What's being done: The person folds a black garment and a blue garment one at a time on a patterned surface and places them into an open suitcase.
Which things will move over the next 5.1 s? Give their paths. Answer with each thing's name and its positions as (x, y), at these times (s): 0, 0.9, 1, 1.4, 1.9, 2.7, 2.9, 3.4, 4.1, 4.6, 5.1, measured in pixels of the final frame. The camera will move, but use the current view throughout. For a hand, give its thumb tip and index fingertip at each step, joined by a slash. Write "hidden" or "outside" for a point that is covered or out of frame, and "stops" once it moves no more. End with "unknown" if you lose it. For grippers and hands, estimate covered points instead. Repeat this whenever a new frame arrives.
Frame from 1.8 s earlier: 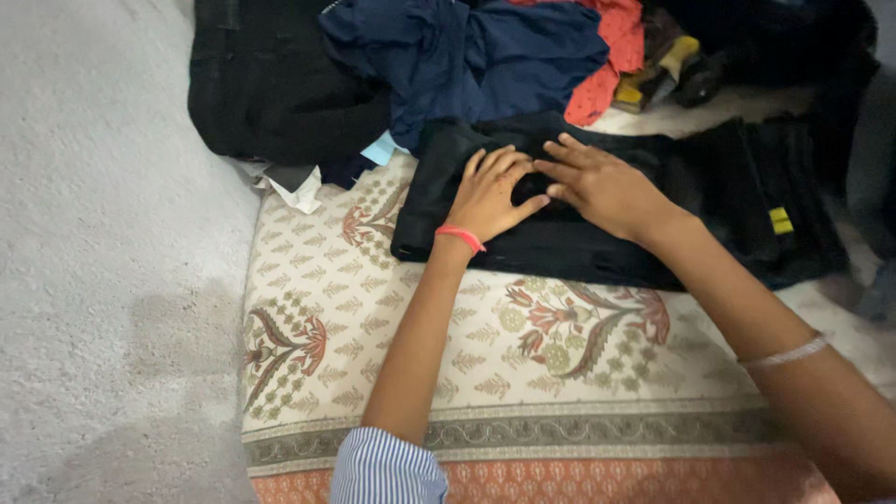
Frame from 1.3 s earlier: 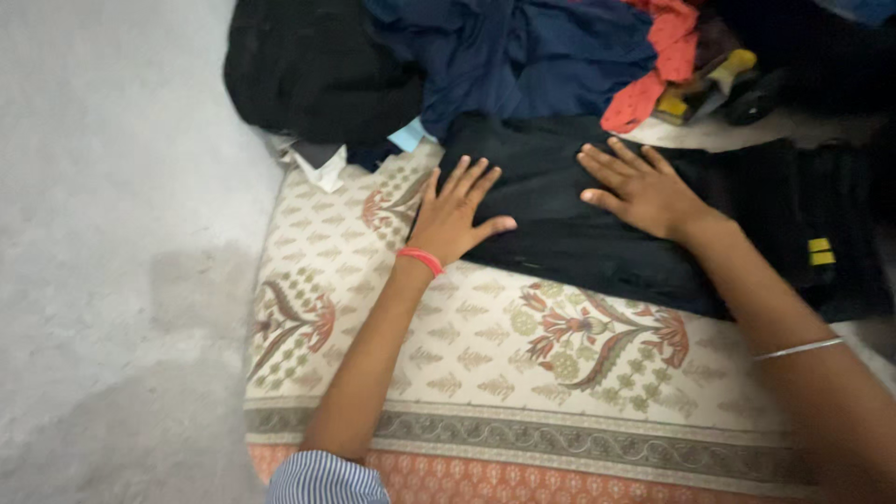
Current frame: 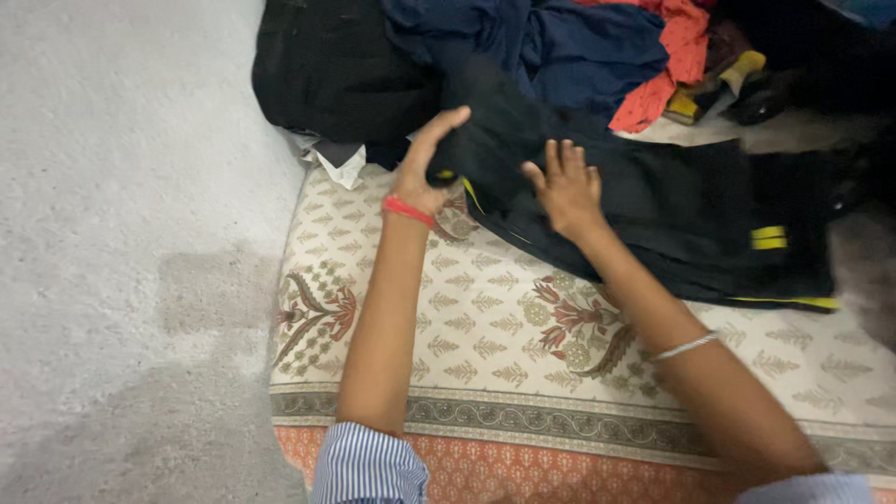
black track pants with yellow stripes: (630, 210) (679, 180) (666, 188) (661, 197) (659, 195) (651, 196) (634, 200) (648, 207) (691, 115) (641, 166) (640, 155)
left hand: (460, 115)/(469, 114) (697, 202)/(705, 142) (671, 248)/(680, 178) (671, 226)/(659, 165) (650, 154)/(645, 117) (588, 163)/(557, 133) (565, 173)/(530, 154) (565, 168)/(553, 178) (582, 91)/(559, 77) (550, 149)/(512, 124) (551, 120)/(507, 80)
right hand: (526, 171)/(551, 143) (773, 151)/(735, 137) (769, 162)/(755, 115) (730, 144)/(754, 105) (656, 175)/(694, 137) (671, 173)/(702, 142) (708, 192)/(753, 165) (726, 190)/(739, 206) (786, 68)/(768, 89) (711, 121)/(721, 116) (704, 125)/(733, 80)

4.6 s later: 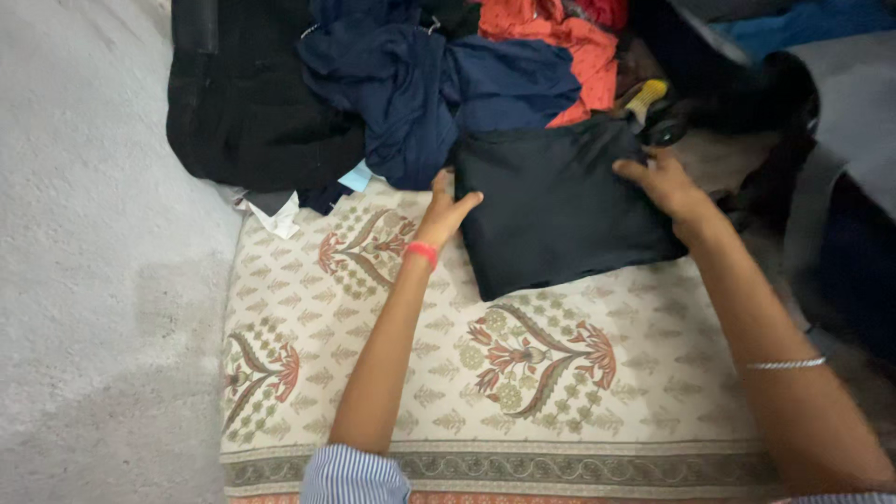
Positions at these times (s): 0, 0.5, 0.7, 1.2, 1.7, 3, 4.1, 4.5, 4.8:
black track pants with yellow stripes: (563, 206) (559, 198) (564, 206) (560, 210) (561, 211) (564, 232) (569, 220) (566, 222) (554, 219)
left hand: (478, 194)/(441, 170) (472, 169)/(427, 133) (480, 160)/(431, 146) (467, 144)/(446, 128) (465, 143)/(457, 152) (487, 189)/(475, 193) (478, 180)/(452, 182) (479, 193)/(431, 207) (456, 193)/(458, 195)
right hand: (616, 166)/(627, 157) (610, 170)/(633, 123) (602, 148)/(635, 133) (604, 153)/(586, 122) (558, 159)/(581, 135) (586, 153)/(595, 159) (607, 170)/(631, 142) (597, 180)/(605, 172) (594, 178)/(608, 155)

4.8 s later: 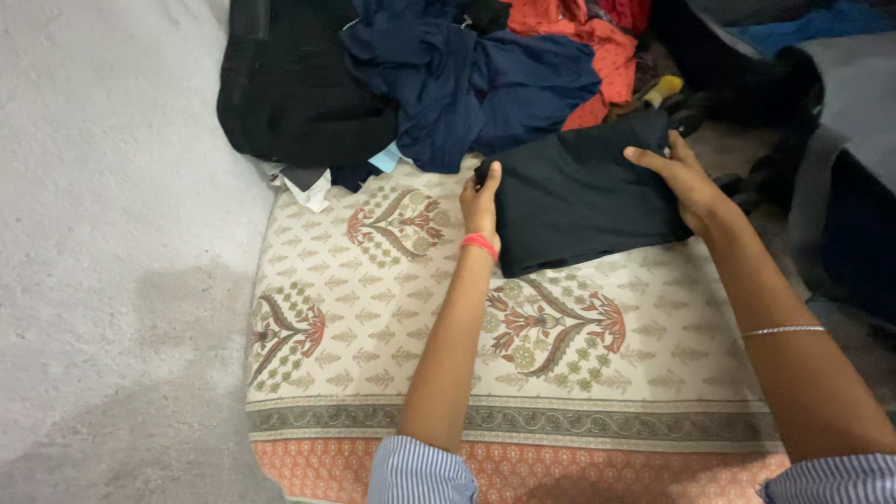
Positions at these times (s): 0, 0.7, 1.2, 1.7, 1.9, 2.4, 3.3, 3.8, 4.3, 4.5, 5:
black track pants with yellow stripes: (588, 193) outside outside (875, 34) (864, 48) outside (869, 5) (869, 5) (869, 5) outside outside
left hand: (495, 165)/(495, 169) outside outside (759, 7)/outside (740, 29)/outside (895, 6)/outside (810, 82)/(827, 77) (817, 78)/(824, 70) outside (863, 22)/outside (853, 53)/outside
right hand: (633, 152)/(645, 134) outside outside outside outside outside outside (822, 86)/(815, 79) outside (876, 35)/outside outside

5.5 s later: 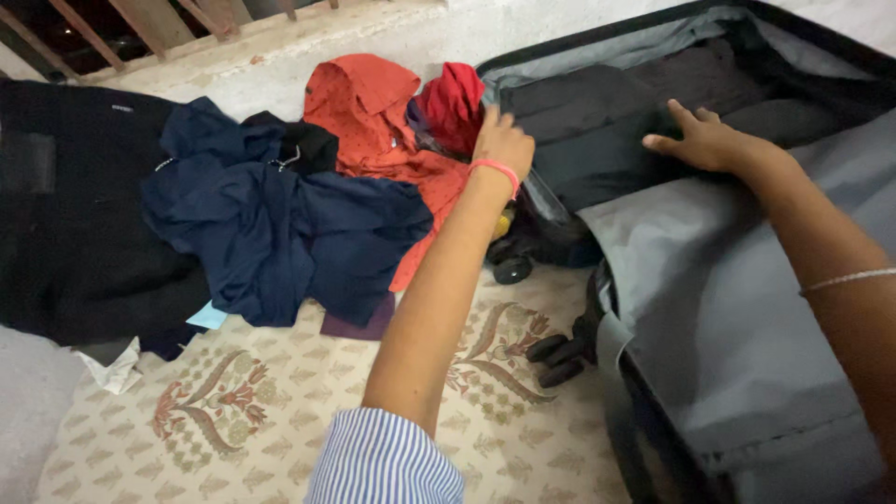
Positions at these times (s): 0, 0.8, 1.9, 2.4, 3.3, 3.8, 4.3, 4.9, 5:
black track pants with yellow stripes: (623, 161) (603, 151) (495, 242) stops
navy blue drawstring pants: (280, 224) (280, 224) (280, 224) (280, 224) (296, 215) (296, 244) (352, 295) (351, 299) (352, 305)
left hand: (528, 146)/(522, 145) (567, 141)/(556, 124) (660, 262)/(648, 213) (492, 307)/(472, 257) (285, 272)/(214, 222) (318, 319)/(305, 299) (259, 356)/(228, 330) (290, 369)/(287, 342) (251, 354)/(241, 336)
right hand: (648, 152)/(674, 107) (630, 148)/(649, 103) (733, 180)/(748, 158) (491, 278)/(495, 244) (344, 259)/(324, 199) (358, 290)/(345, 273) (477, 306)/(479, 297) (359, 382)/(373, 329) (368, 372)/(387, 318)

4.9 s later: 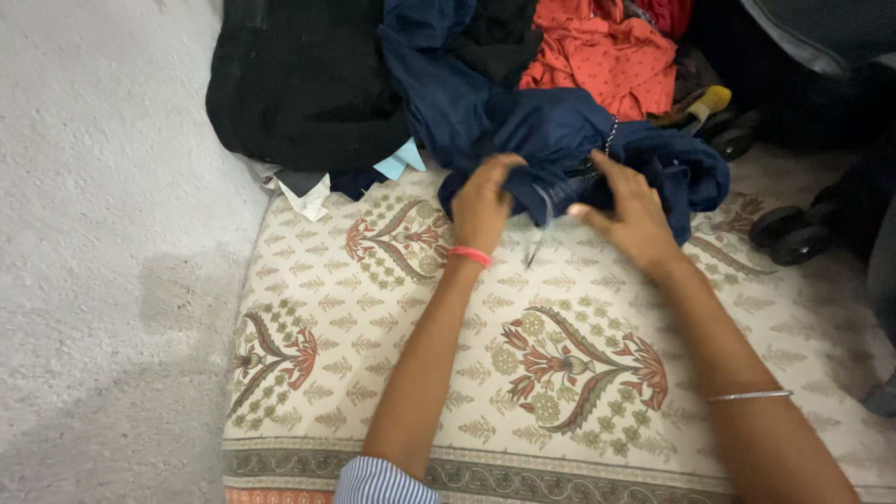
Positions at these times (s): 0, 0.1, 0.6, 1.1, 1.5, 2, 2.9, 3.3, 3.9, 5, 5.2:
navy blue drawstring pants: (560, 140) (556, 149) (560, 143) (624, 129) (646, 168) (595, 158) (614, 149) (633, 116) (620, 150) (622, 141) (667, 131)
left hand: (500, 190)/(509, 160) (462, 174)/(461, 154) (522, 174)/(488, 150) (623, 209)/(619, 181) (632, 138)/(608, 69) (455, 148)/(444, 136) (456, 75)/(436, 64) (481, 29)/(456, 36) (647, 157)/(616, 140) (699, 183)/(699, 129) (741, 240)/(748, 196)
right hand: (578, 202)/(603, 154) (592, 191)/(622, 143) (637, 139)/(629, 121) (672, 59)/(664, 49) (679, 102)/(669, 77) (639, 218)/(650, 188) (779, 127)/(789, 121) (811, 53)/(845, 39) (670, 157)/(694, 149) (733, 136)/(732, 140) (871, 111)/(847, 123)

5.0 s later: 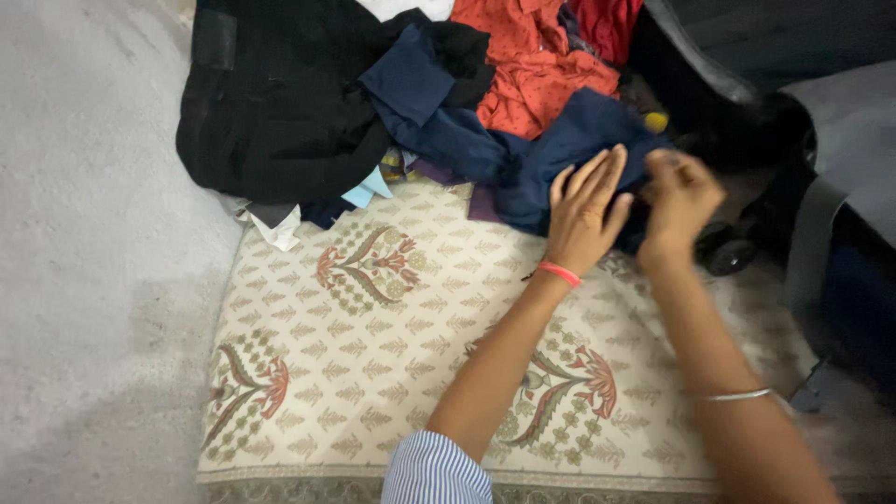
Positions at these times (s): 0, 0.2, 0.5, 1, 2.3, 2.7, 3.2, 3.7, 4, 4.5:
navy blue drawstring pants: (567, 161) (607, 152) (602, 147) (556, 148) (561, 193) (556, 197) (546, 202) (552, 193) (548, 195) (542, 201)
left hand: (631, 199)/(625, 152) (674, 248)/(676, 209) (639, 242)/(632, 180) (440, 166)/(445, 155) (532, 219)/(530, 201) (553, 267)/(552, 240) (536, 261)/(531, 248) (533, 163)/(533, 148) (530, 144)/(542, 128) (493, 259)/(499, 241)
right hand: (661, 155)/(661, 158) (773, 130)/(755, 141) (804, 134)/(778, 126) (765, 149)/(746, 153) (751, 226)/(740, 187) (764, 242)/(763, 230) (772, 248)/(771, 240) (761, 250)/(771, 245) (748, 249)/(768, 248) (753, 252)/(771, 244)

